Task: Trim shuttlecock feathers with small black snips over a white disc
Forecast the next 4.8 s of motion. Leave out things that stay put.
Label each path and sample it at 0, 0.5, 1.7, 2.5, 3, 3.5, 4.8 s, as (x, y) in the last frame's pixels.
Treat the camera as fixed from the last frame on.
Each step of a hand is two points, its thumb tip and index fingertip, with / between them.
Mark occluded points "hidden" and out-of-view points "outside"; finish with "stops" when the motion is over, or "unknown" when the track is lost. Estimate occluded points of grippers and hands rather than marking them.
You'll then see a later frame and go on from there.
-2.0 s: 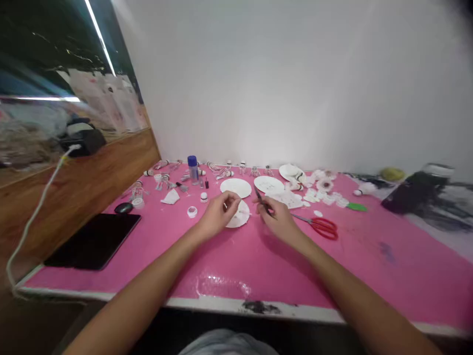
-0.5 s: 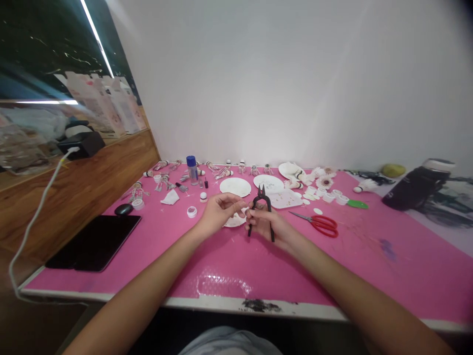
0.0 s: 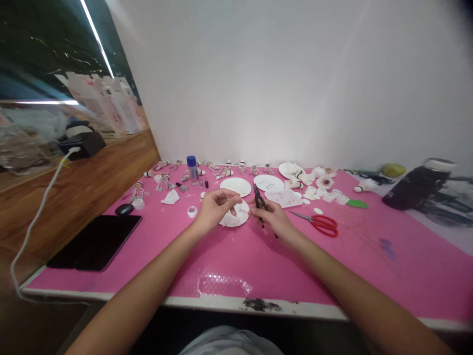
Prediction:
small black snips: (258, 197) (249, 210) (248, 214) stops
small white feather piece: (242, 201) (236, 199) (239, 206) (239, 208) stops
left hand: (243, 199)/(239, 198) (239, 196)/(235, 197) (242, 201)/(240, 203) (242, 202)/(240, 205) (242, 202)/(240, 204) (242, 203)/(240, 204) (242, 205)/(241, 208)
right hand: (250, 209)/(248, 204) (255, 219)/(246, 210) (255, 222)/(249, 218) stops

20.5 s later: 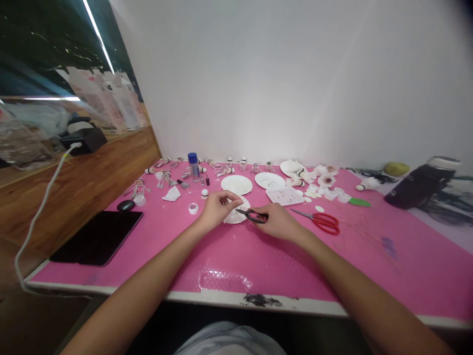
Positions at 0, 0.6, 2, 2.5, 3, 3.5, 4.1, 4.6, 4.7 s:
small black snips: (248, 213) (248, 214) (261, 195) (276, 200) (278, 200) (275, 196) (257, 200) stops
small white feather piece: (239, 206) (239, 207) (246, 204) (254, 202) (254, 203) (254, 205) (245, 193) stops
left hand: (245, 201)/(240, 202) (245, 202)/(240, 203) (251, 200)/(244, 199) (252, 206)/(252, 204) (252, 206)/(253, 207) (254, 207)/(255, 208) (244, 194)/(243, 195) stops
right hand: (253, 221)/(250, 221) (254, 222)/(253, 225) (245, 213)/(256, 206) (260, 201)/(268, 201) (261, 202)/(269, 200) (260, 202)/(265, 199) (254, 207)/(250, 199) (252, 209)/(247, 196) (251, 209)/(247, 196)

